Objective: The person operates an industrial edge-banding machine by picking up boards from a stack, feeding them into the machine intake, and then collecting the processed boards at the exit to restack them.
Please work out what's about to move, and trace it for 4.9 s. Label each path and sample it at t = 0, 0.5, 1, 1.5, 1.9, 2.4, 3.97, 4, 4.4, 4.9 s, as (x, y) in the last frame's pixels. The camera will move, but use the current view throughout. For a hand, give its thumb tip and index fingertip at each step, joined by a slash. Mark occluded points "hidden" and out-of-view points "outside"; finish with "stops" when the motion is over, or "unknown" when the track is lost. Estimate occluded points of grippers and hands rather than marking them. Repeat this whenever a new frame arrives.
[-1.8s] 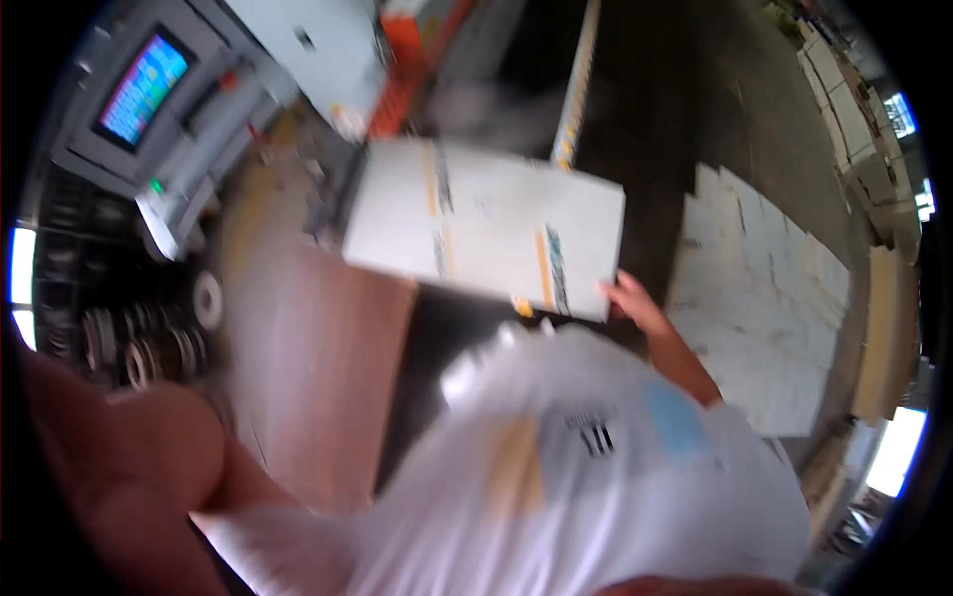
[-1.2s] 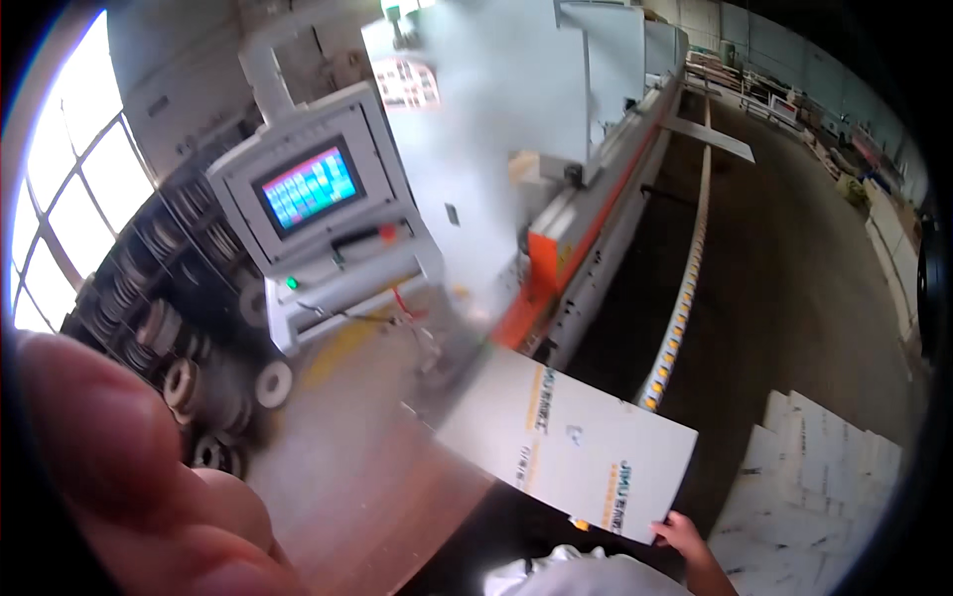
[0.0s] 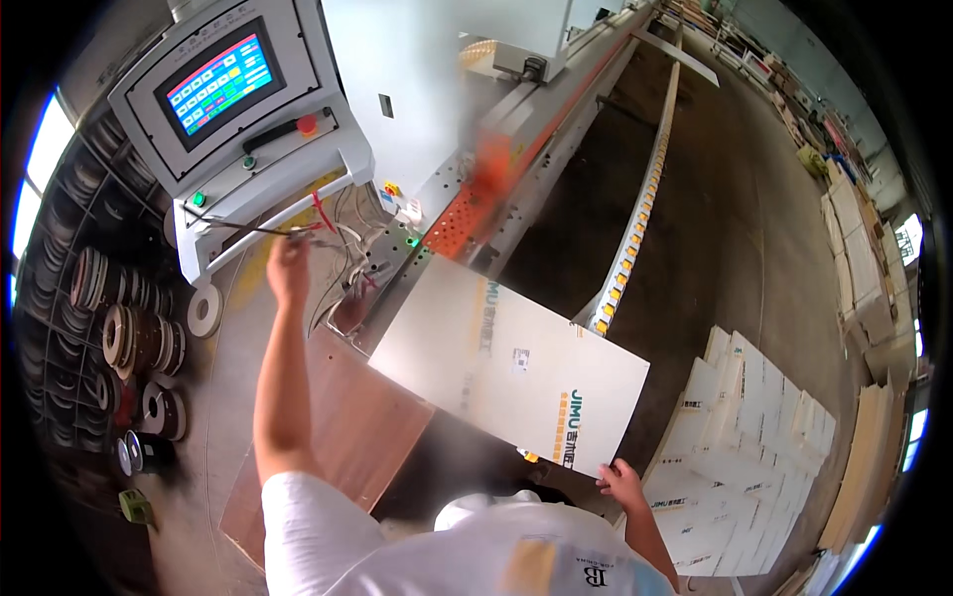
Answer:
white rectangular JIMU board: (511, 364) (509, 365) (503, 364) (500, 359) (502, 355) (506, 354) (522, 291) (524, 288) (656, 107) (656, 107)
long-nozzle air blow gun: (283, 232) (354, 399) (511, 493) (448, 541) (449, 556) (340, 460) (397, 459) (397, 457) (459, 438) (530, 452)
left hand: (297, 242)/(294, 243) (343, 405)/(325, 393) (474, 499)/(466, 484) (428, 538)/(415, 522) (435, 555)/(418, 541) (351, 458)/(350, 465) (403, 476)/(396, 479) (402, 475)/(395, 479) (439, 460)/(425, 448) (495, 464)/(489, 450)
right hand: (602, 466)/(602, 466) (600, 458)/(594, 461) (612, 441)/(591, 452) (607, 436)/(593, 443) (609, 434)/(595, 440) (617, 434)/(603, 442) (616, 345)/(602, 349) (618, 338)/(604, 342) (629, 342)/(620, 342) (677, 426)/(666, 425)

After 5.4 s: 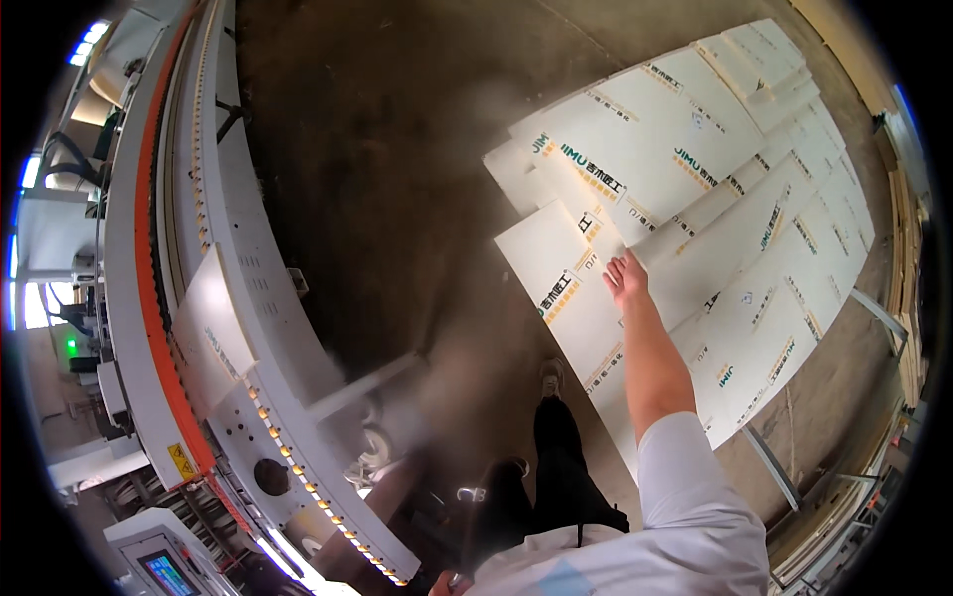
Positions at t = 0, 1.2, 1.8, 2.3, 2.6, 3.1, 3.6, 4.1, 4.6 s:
large white JIMU board: (637, 146) (706, 274) (681, 376) (431, 547) (393, 572) (381, 530) (374, 540) (369, 552) (372, 555)
long-nozzle air blow gun: (459, 574) (474, 544) (442, 563) (371, 595) outside (369, 593) (344, 567) (372, 595) outside
left hand: (467, 581)/(462, 572) (486, 559)/(475, 550) (459, 579)/(470, 567) outside/(396, 592) outside (376, 595)/outside (359, 569)/(371, 573) outside outside
right hand: (626, 253)/(616, 257) (689, 391)/(681, 380) (689, 517)/(689, 491) outside/(573, 587) outside/(510, 590) (482, 545)/(476, 532) (515, 552)/(511, 542) stops

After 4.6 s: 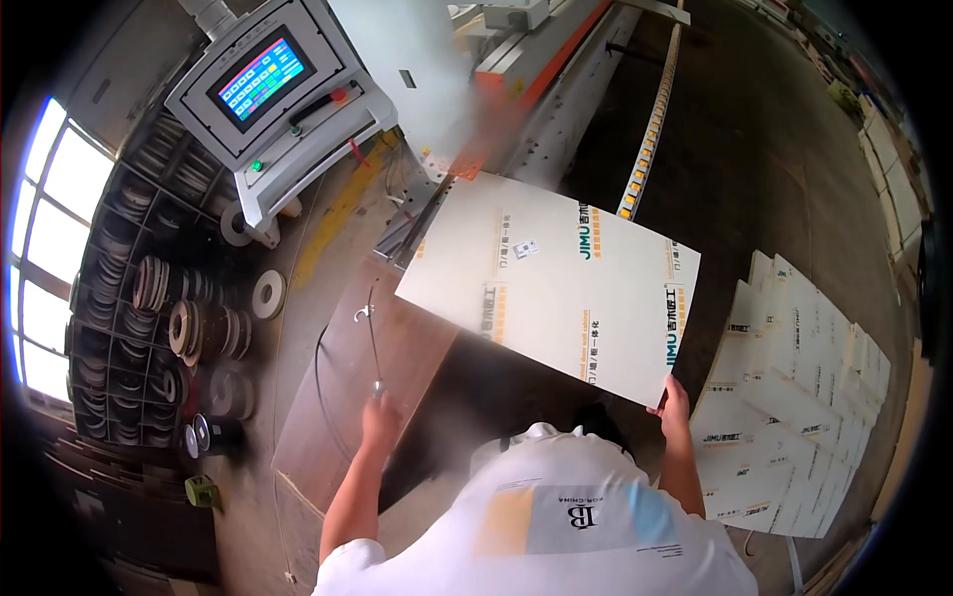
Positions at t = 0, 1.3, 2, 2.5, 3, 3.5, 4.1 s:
large white JIMU board: (551, 283) (544, 285) (548, 266) (579, 212) (659, 35) stops
long-nozzle air blow gun: (377, 378) (407, 415) (466, 405) (497, 373) (358, 147) (357, 169) hidden
left hand: (400, 404)/(400, 418) (412, 434)/(410, 442) (468, 430)/(459, 438) (486, 405)/(470, 411) (352, 209)/(346, 207) (352, 184)/(344, 173) (598, 234)/(597, 228)
right hand: (668, 373)/(655, 373) (657, 366)/(642, 372) (643, 334)/(633, 335) (668, 267)/(654, 272) (690, 328)/(681, 335) (625, 454)/(626, 453) (669, 428)/(666, 429)

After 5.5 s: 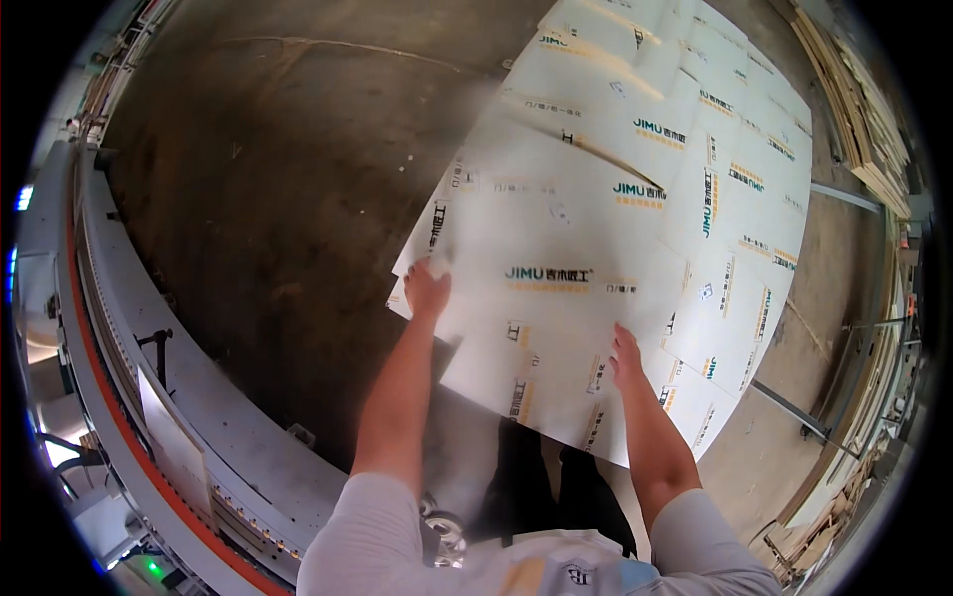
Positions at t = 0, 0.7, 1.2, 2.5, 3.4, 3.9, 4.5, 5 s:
squarish white JIMU board: (548, 250) (573, 556) outside outside outside outside outside outside
left hand: (448, 277)/(427, 261) (535, 556)/(537, 546) outside outside outside outside outside outside
right hand: (617, 327)/(619, 326) (688, 419)/(690, 423) (589, 547)/(603, 534) outside outside outside outside outside

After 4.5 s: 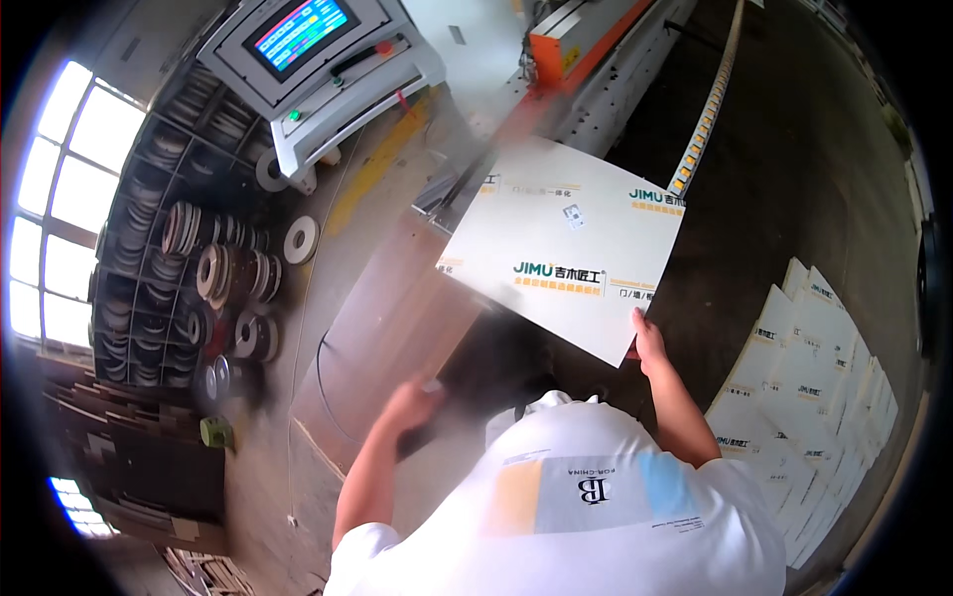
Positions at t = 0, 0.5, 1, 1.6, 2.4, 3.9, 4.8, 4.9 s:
squarish white JIMU board: (563, 243) (566, 244) (549, 236) (554, 239) (562, 188) (595, 116) stops
long-nozzle air blow gun: (435, 378) (391, 382) (481, 320) (456, 333) (504, 274) (400, 84) hidden hidden
left hand: (431, 390)/(423, 384) (409, 395)/(402, 394) (484, 334)/(477, 341) (477, 350)/(480, 352) (517, 297)/(523, 299) (567, 189)/(562, 190) (764, 118)/(762, 117) (774, 108)/(771, 109)
right hand: (634, 309)/(624, 317) (638, 316)/(624, 326) (624, 315)/(608, 331) (593, 362)/(629, 325) (597, 300)/(623, 271) (717, 386)/(712, 391) (801, 261)/(800, 265) (797, 226)/(796, 231)

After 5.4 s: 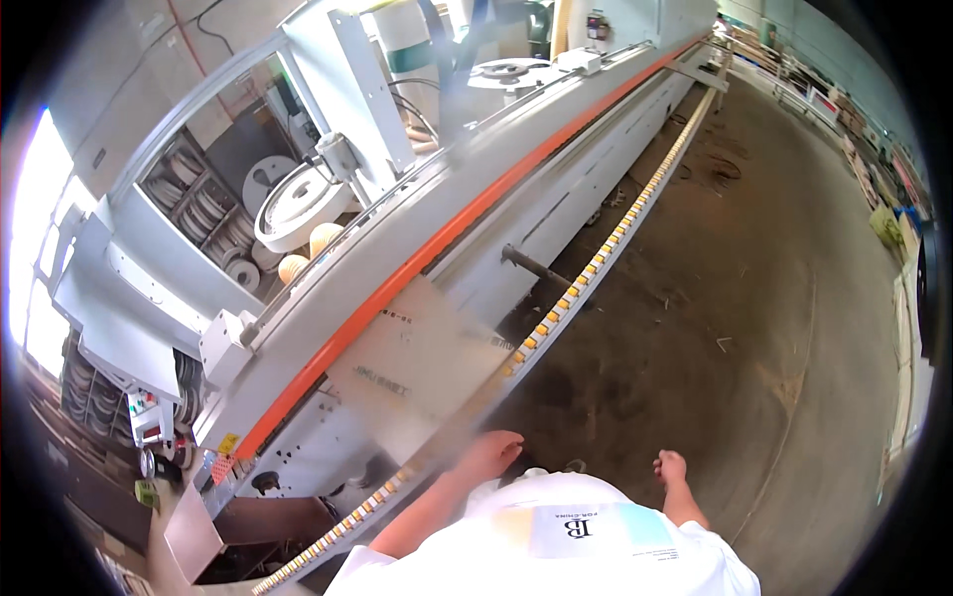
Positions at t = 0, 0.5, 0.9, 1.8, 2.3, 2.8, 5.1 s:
left hand: (517, 451)/(518, 442) (529, 348)/(529, 342) (453, 171)/(445, 156) (443, 166)/(431, 150) (440, 167)/(428, 149) (441, 167)/(430, 150) (424, 162)/(414, 164)
right hand: (660, 451)/(656, 455) (627, 354)/(625, 359) (647, 339)/(645, 345) (592, 275)/(596, 287) (589, 265)/(595, 278) (615, 234)/(619, 246) (557, 69)/(553, 71)

